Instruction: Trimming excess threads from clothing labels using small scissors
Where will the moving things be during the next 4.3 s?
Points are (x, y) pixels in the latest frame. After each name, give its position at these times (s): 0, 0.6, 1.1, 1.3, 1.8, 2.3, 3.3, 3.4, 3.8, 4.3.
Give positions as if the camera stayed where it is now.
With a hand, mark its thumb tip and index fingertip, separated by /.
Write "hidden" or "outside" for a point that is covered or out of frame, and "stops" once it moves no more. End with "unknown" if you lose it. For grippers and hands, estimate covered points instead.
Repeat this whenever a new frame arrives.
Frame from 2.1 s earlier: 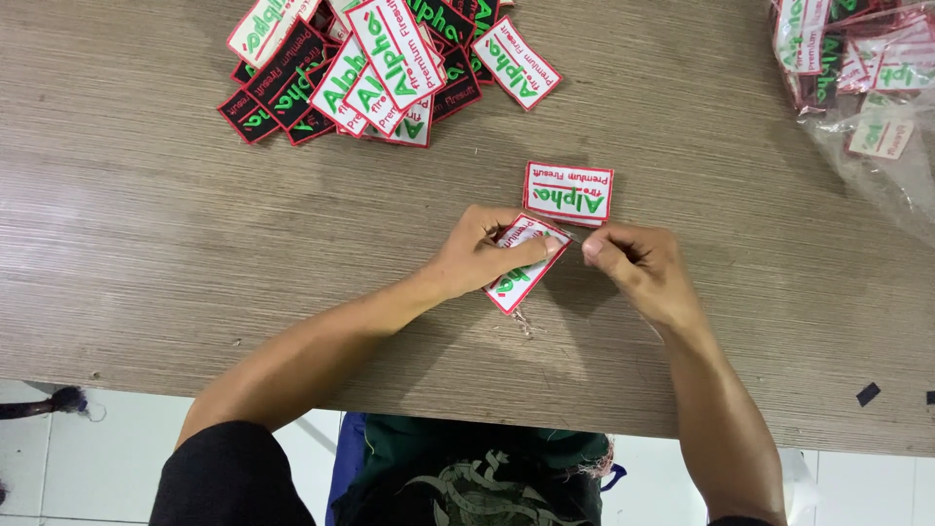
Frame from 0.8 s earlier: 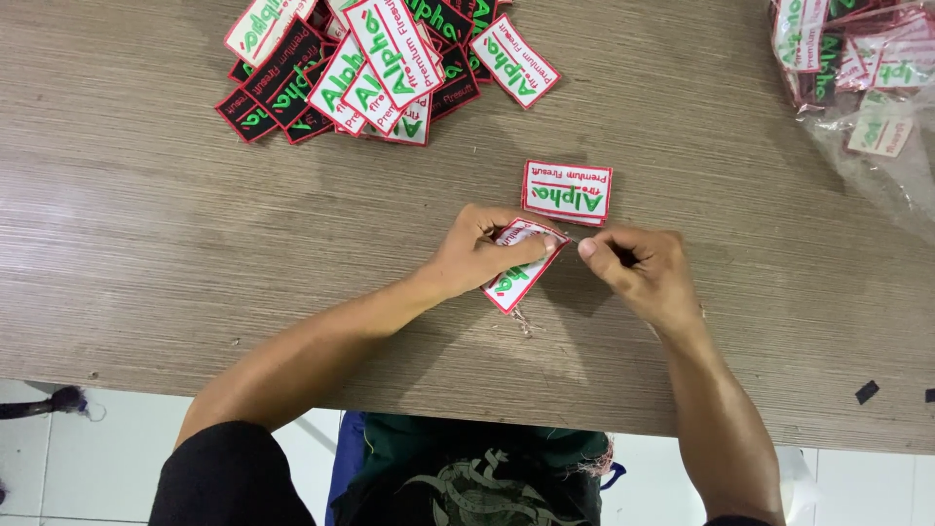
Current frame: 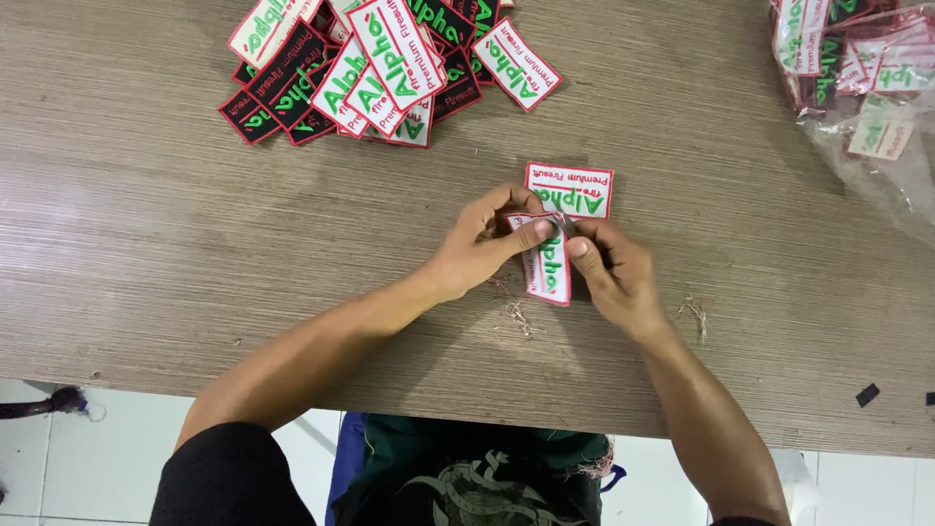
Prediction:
small red thread snips: (576, 234) (611, 243) (572, 236) (566, 233) (565, 232) (566, 233) (613, 231) (625, 231) (633, 218) (628, 214)
white Alpha clothing label: (542, 259) (560, 276) (559, 263) (554, 264) (550, 265) (554, 259) (562, 254) (566, 253) (564, 230) (567, 221)
left hand: (549, 226)/(544, 213) (558, 239)/(560, 232) (550, 221)/(553, 212) (547, 219)/(552, 211) (549, 219)/(554, 210) (546, 216)/(550, 208) (548, 217)/(551, 204) (539, 206)/(543, 194) (544, 217)/(543, 196) (555, 270)/(557, 210)
right hand: (575, 234)/(563, 240) (560, 243)/(573, 215) (572, 230)/(565, 248) (572, 229)/(564, 254) (573, 231)/(564, 256) (573, 227)/(564, 262) (575, 242)/(578, 249) (576, 233)/(576, 242) (591, 217)/(589, 226) (597, 209)/(593, 226)

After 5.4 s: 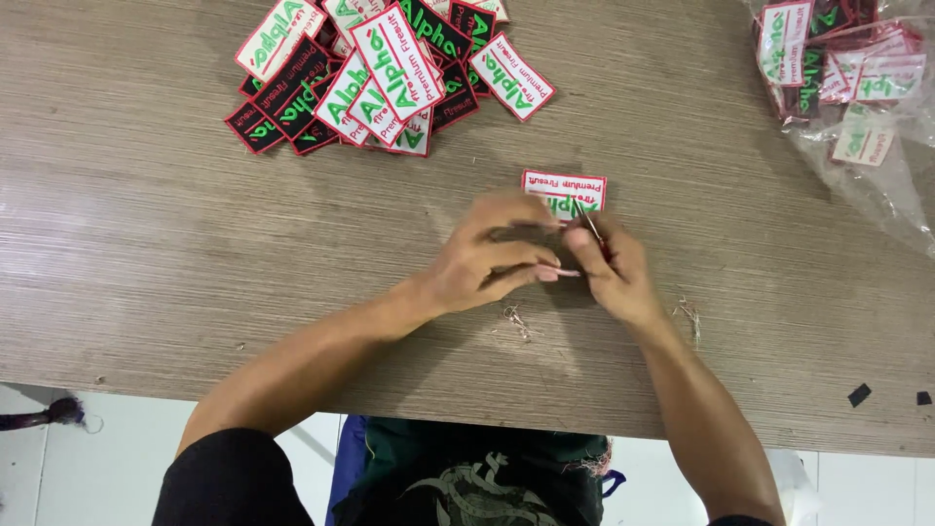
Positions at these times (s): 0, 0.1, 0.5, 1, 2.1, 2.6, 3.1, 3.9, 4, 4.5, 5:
small red thread snips: (595, 234) (590, 227) (592, 246) (591, 257) (606, 231) (617, 211) (619, 216) (557, 233) (564, 240) (569, 232) (590, 226)
white Alpha clothing label: (558, 251) (538, 271) (519, 262) (518, 270) (541, 218) (404, 124) stops
white Alpha clothing label: (564, 194) (564, 194) (564, 194) (564, 194) (564, 194) (564, 194) (553, 210) (521, 249) (520, 250) (550, 232) (559, 218)
left hand: (553, 279)/(562, 268) (546, 264)/(559, 253) (542, 251)/(552, 237) (545, 254)/(556, 243) (523, 213)/(494, 145) (480, 167)/(467, 110) (556, 292)/(552, 230) (511, 195)/(516, 188) (517, 190)/(514, 177) (521, 220)/(517, 201) (476, 175)/(483, 139)
right hand: (574, 228)/(565, 235) (612, 227)/(573, 238) (580, 249)/(581, 243) (571, 249)/(576, 258) (572, 221)/(575, 227) (589, 203)/(613, 171) (593, 198)/(605, 194) (533, 240)/(539, 226) (536, 237)/(539, 234) (551, 230)/(554, 230) (556, 226)/(563, 228)

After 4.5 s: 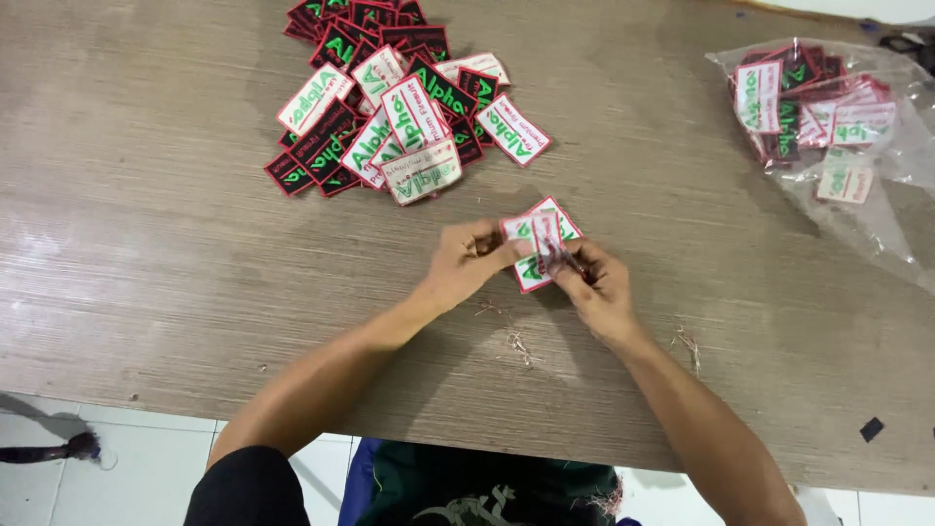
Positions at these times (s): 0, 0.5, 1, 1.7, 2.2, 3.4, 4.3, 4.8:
small red thread snips: (565, 262) (584, 256) (589, 254) (591, 245) (592, 249) (566, 266) (590, 252) (574, 271)
white Alpha clothing label: (535, 248) (541, 240) (545, 240) (550, 224) (548, 272) (530, 228) (554, 230) (535, 244)
left hand: (520, 249)/(517, 233) (479, 209)/(485, 179) (479, 214)/(484, 175) (511, 244)/(512, 222) (540, 272)/(520, 289) (520, 235)/(519, 249) (549, 297)/(539, 259) (516, 247)/(515, 253)
right hand: (548, 259)/(552, 259) (554, 256)/(560, 258) (560, 256)/(564, 251) (563, 242)/(570, 248) (542, 271)/(561, 237) (534, 272)/(545, 269) (561, 242)/(567, 271) (551, 261)/(563, 288)

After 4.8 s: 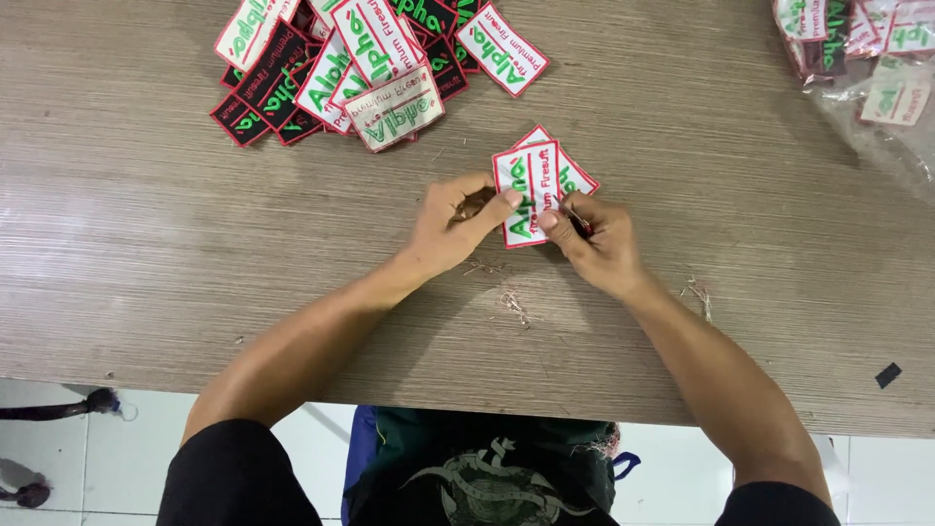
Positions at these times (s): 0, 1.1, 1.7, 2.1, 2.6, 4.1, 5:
small red thread snips: (574, 221) (572, 229) (596, 195) (581, 209) (587, 231) (583, 201) (571, 225)
white Alpha clothing label: (527, 194) (509, 208) (501, 181) (503, 180) (509, 190) (500, 216) (520, 203)
left hand: (506, 199)/(505, 204) (462, 147)/(481, 148) (499, 175)/(471, 119) (497, 174)/(463, 116) (505, 182)/(468, 116) (512, 201)/(513, 156) (507, 191)/(523, 184)
right hand: (548, 210)/(562, 241) (542, 220)/(545, 236) (566, 191)/(555, 212) (550, 214)/(550, 213) (540, 231)/(546, 217) (564, 199)/(580, 193) (535, 216)/(544, 216)

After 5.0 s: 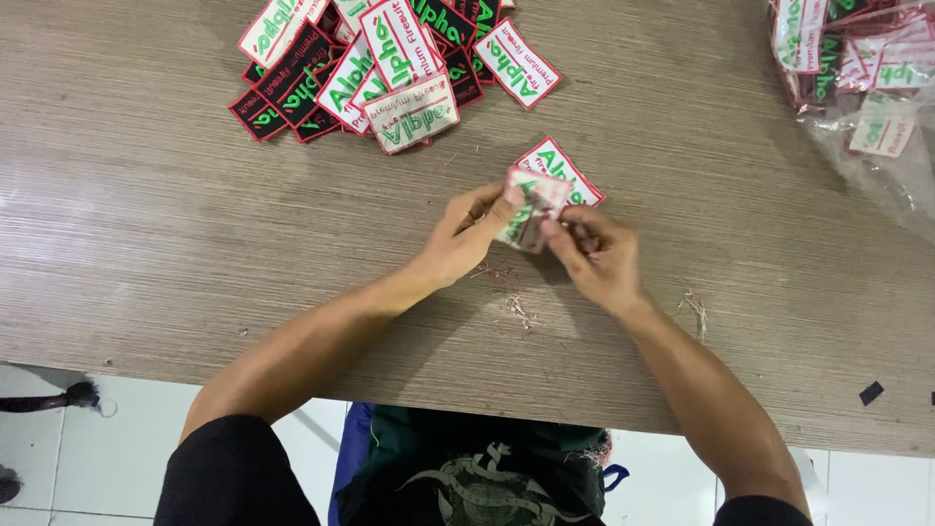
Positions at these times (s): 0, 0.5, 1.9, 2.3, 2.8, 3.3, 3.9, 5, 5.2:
small red thread snips: (579, 234) (574, 204) (572, 234) (576, 235) (573, 241) (607, 217) (570, 206) stops
white Alpha clothing label: (532, 210) (532, 189) (538, 190) (538, 189) (546, 189) (544, 214) (529, 218) (533, 221) (536, 226)
left hand: (521, 197)/(535, 192) (526, 209)/(523, 194) (530, 203)/(538, 190) (525, 194)/(531, 181) (542, 206)/(550, 195) (538, 237)/(544, 188) (534, 197)/(534, 183) (537, 201)/(533, 186) (533, 206)/(532, 191)
right hand: (544, 224)/(553, 224) (564, 213)/(588, 196) (558, 236)/(581, 225) (562, 231)/(580, 227) (550, 223)/(547, 218) (569, 201)/(571, 209) (560, 211)/(584, 204) stops

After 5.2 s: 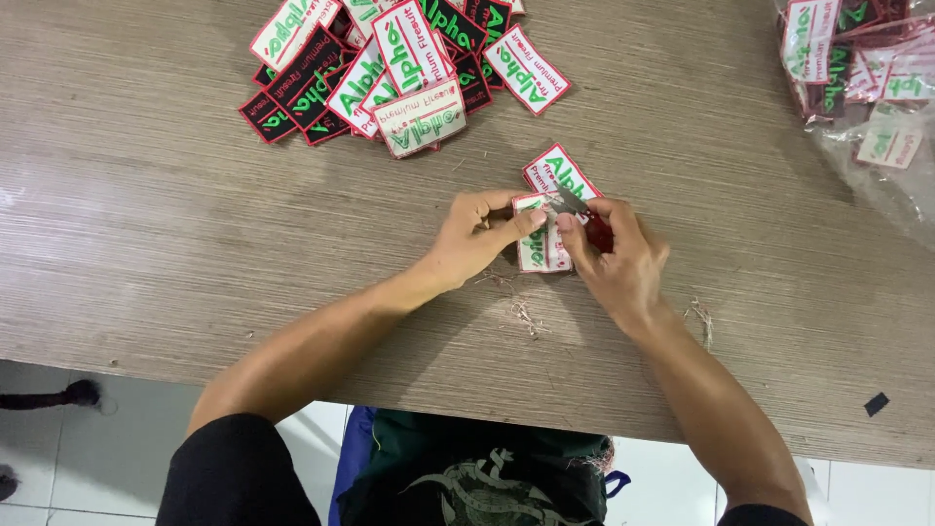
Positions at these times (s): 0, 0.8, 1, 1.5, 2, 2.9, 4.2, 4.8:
small red thread snips: (584, 216) (580, 227) (601, 221) (610, 223) (675, 186) (630, 218) (617, 206) (618, 212)
white Alpha clothing label: (544, 232) (541, 240) (544, 241) (548, 237) (615, 187) (548, 202) (430, 120) (430, 120)
white Alpha clothing label: (561, 177) (561, 177) (561, 177) (561, 177) (561, 177) (561, 177) (577, 213) (575, 212)
left hand: (542, 213)/(541, 198) (536, 217)/(539, 204) (536, 217)/(542, 206) (544, 213)/(551, 196) (570, 317)/(560, 304) (542, 211)/(526, 231) (559, 230)/(551, 156) (573, 239)/(561, 176)
right hand: (567, 212)/(590, 208) (565, 223)/(588, 224) (580, 216)/(602, 214) (561, 222)/(575, 208) (647, 172)/(636, 195) (581, 220)/(587, 220) (586, 208)/(605, 197) (590, 207)/(598, 204)

